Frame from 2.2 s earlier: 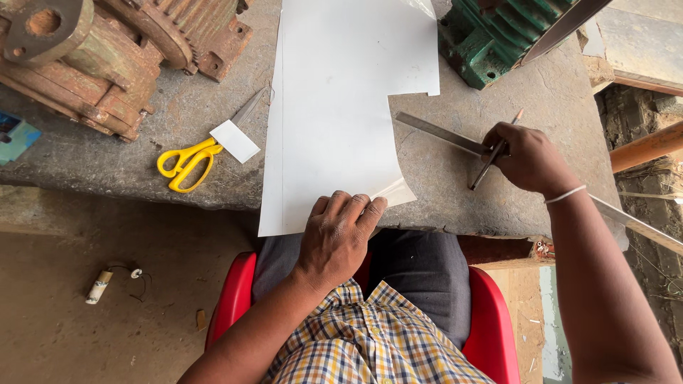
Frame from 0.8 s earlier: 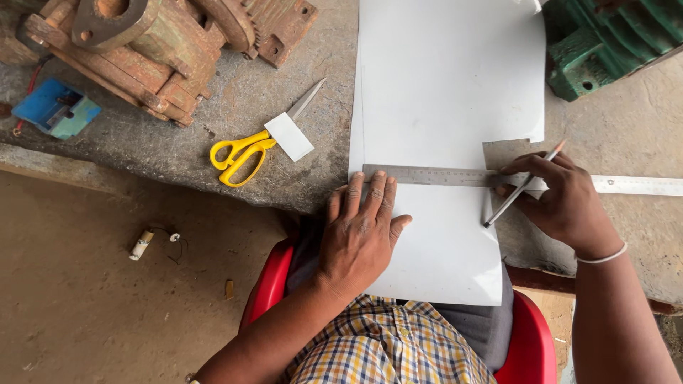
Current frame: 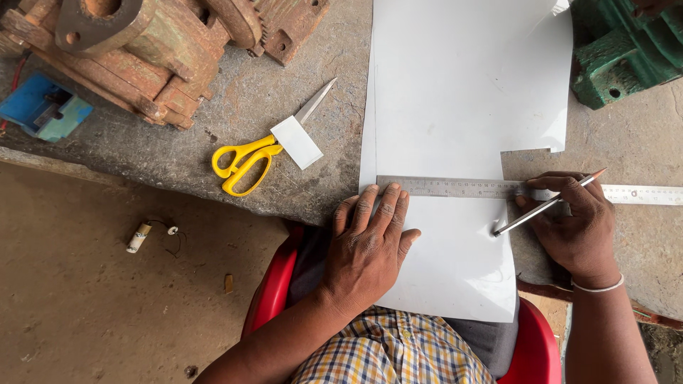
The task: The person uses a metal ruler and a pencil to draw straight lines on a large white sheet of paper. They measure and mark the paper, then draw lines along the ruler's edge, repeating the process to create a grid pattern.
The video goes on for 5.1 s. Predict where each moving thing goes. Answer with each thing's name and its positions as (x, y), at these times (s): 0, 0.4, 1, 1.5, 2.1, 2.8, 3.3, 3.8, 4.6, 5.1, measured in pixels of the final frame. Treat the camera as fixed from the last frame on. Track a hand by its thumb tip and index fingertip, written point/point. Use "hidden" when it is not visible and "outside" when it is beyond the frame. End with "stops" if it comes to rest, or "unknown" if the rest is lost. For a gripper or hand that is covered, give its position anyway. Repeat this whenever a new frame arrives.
large white paper sheet: (454, 133) (454, 133) (449, 117) (449, 121) (450, 124) (447, 126) (447, 130) (444, 129) (443, 121) (441, 122)
long metal ruler: (544, 191) (546, 190) (550, 189) (547, 188) (550, 189) (564, 190) (577, 191) stops
dark striped pencil: (549, 203) (550, 201) (474, 151) (463, 150) (461, 152) (506, 183) (524, 215) (565, 209) (488, 152) (486, 153)
left hand: (417, 237)/(401, 194) (417, 237)/(401, 195) (415, 235)/(399, 194) (416, 234)/(399, 193) (415, 235)/(399, 194) (424, 235)/(403, 194) (425, 234)/(421, 196) stops
right hand: (520, 203)/(536, 187) (521, 201)/(536, 188) (431, 170)/(423, 158) (419, 177)/(416, 167) (417, 178)/(415, 169) (461, 182)/(457, 164) (483, 201)/(490, 181) (510, 176)/(502, 158) (441, 175)/(440, 168) (439, 177)/(438, 170)

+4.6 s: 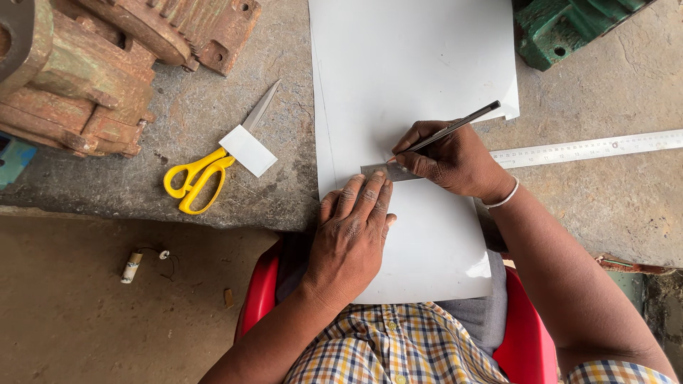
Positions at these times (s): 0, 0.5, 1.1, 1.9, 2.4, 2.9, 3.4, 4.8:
long metal ruler: (536, 155) (537, 156) (545, 155) (559, 159) (563, 160) (567, 156) (568, 157) (580, 156)
dark striped pencil: (444, 131) (442, 133) (494, 158) (501, 188) (505, 146) (473, 135) (469, 136) (526, 186)
left hand: (393, 222)/(384, 182) (393, 223)/(384, 184) (412, 222)/(386, 182) (414, 222)/(407, 183) (414, 221)/(408, 184) (414, 220)/(408, 183) (413, 220)/(407, 183) (419, 219)/(426, 181)
right hand: (401, 161)/(400, 155) (400, 164)/(398, 156) (448, 151)/(443, 138) (466, 175)/(473, 158) (454, 154)/(445, 142) (429, 163)/(426, 156) (429, 163)/(425, 156) (491, 174)/(497, 157)

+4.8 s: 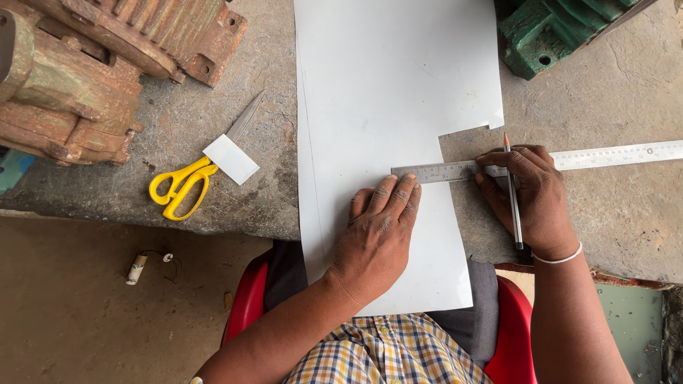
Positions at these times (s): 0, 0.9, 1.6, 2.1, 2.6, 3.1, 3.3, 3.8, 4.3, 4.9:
long metal ruler: (563, 160) (569, 157) (569, 157) (578, 151) (612, 157) stops
dark striped pencil: (512, 190) (480, 136) (476, 139) (526, 129) (575, 181) (575, 184) (575, 183) (547, 153) (510, 134) (508, 135)
left hand: (406, 224)/(412, 187) (404, 222)/(412, 186) (403, 222)/(413, 185) (410, 217)/(413, 181) (443, 226)/(439, 190) stops
right hand: (478, 179)/(483, 162) (433, 167)/(434, 159) (431, 167)/(432, 160) (472, 118)/(463, 115) (519, 170)/(529, 154) (518, 177)/(531, 153) (519, 176)/(532, 152) (496, 157)/(488, 146) (465, 164)/(461, 155) (464, 165)/(461, 156)

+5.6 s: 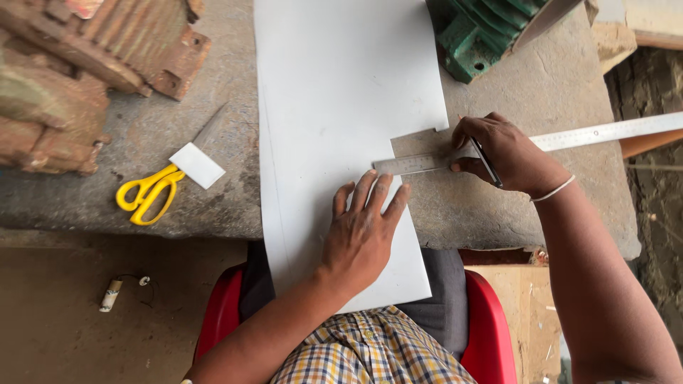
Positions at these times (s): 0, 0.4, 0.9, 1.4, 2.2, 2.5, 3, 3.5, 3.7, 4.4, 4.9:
large white paper sheet: (339, 126) (329, 133) (306, 135) (356, 224) (332, 258) (379, 231) (446, 239) (418, 215) (410, 208) (385, 200) (385, 198)
long metal ruler: (550, 142) (534, 159) (556, 176) (542, 116) (571, 230) (583, 225) (503, 182) (416, 163) (415, 161) (403, 158) (406, 156)
dark striped pencil: (485, 160) (483, 156) (516, 145) (588, 150) (484, 203) (505, 195) (415, 178) (458, 180) (481, 176) (489, 174) (489, 173)
left hand: (386, 220)/(399, 186) (272, 272)/(244, 241) (254, 262)/(230, 224) (60, 342)/(128, 309) (169, 232)/(163, 237) (213, 181)/(262, 166) (312, 165)/(318, 150) (314, 216)/(298, 182) (312, 215)/(301, 181) (314, 212)/(295, 177) (313, 212)/(295, 176)
right hand: (451, 168)/(457, 145) (449, 161)/(459, 145) (486, 121)/(497, 128) (579, 112)/(572, 114) (472, 181)/(473, 173) (492, 172)/(496, 165) (402, 167)/(402, 157) (422, 183)/(426, 155) (447, 177)/(458, 158) (457, 169)/(471, 158) (457, 169)/(475, 158)

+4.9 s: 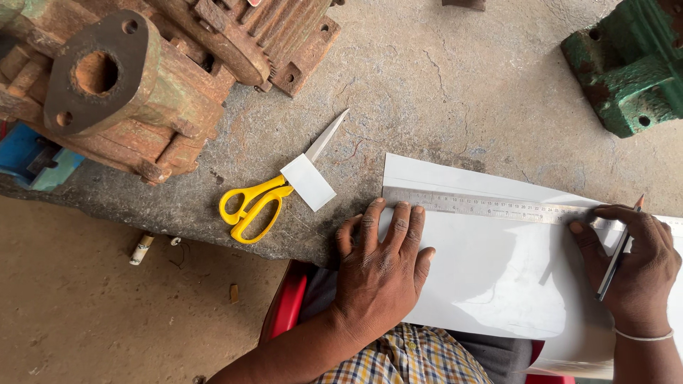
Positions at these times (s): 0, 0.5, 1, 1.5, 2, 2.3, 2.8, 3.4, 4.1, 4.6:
large white paper sheet: (534, 272) (532, 270) (523, 278) (524, 276) (524, 279) (535, 277) (549, 279) (550, 279) (551, 281) (554, 286)
long metal ruler: (539, 212) (538, 214) (560, 218) (561, 216) (562, 218) (579, 221) (584, 233) (590, 233) (593, 233) (627, 234)
dark striped pencil: (620, 249) (640, 256) (506, 182) (507, 181) (506, 183) (528, 183) (595, 255) (601, 255) (615, 254) (557, 199)
left hand: (430, 256)/(415, 211) (429, 255)/(415, 211) (434, 256)/(419, 212) (435, 255)/(420, 214) (433, 257)/(418, 214) (443, 259)/(419, 213) (449, 257)/(449, 216) (454, 262)/(457, 223) (456, 258)/(457, 222) (457, 256)/(458, 220)
right hand: (576, 231)/(605, 226) (619, 219)/(623, 207) (452, 200)/(450, 186) (450, 199)/(450, 190) (448, 199)/(450, 191) (489, 188)/(479, 180) (561, 241)/(572, 224) (571, 242)/(582, 226) (590, 236)/(596, 217) (503, 209)/(496, 197)

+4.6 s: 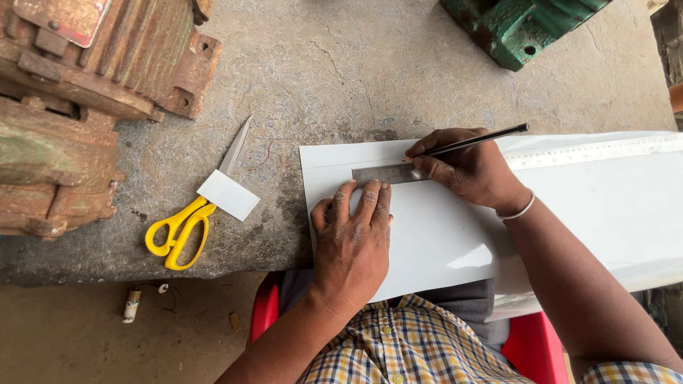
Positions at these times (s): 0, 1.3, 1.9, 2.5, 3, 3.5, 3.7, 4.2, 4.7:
large white paper sheet: (480, 226) (484, 226) (496, 224) (495, 226) (494, 226) (500, 230) (500, 231) (499, 232) (477, 236)
long metal ruler: (528, 158) (545, 162) (570, 163) (572, 166) (601, 163) (591, 160) (590, 161) (589, 162) (556, 171)
dark striped pencil: (466, 143) (492, 137) (554, 186) (554, 189) (561, 136) (514, 138) (513, 139) (513, 141) (583, 184)
left hand: (389, 223)/(381, 189) (393, 223)/(384, 188) (446, 231)/(421, 187) (447, 229)/(422, 183) (448, 227)/(423, 183) (448, 227)/(423, 182) (447, 228)/(422, 183) (447, 227)/(423, 182) (407, 235)/(386, 191)
right hand: (421, 167)/(415, 156) (447, 145)/(435, 138) (514, 181)/(521, 158) (514, 176)/(524, 158) (506, 154)/(496, 142) (465, 159)/(464, 156) (463, 160)/(463, 157) (463, 161)/(462, 157) (538, 171)/(543, 152)

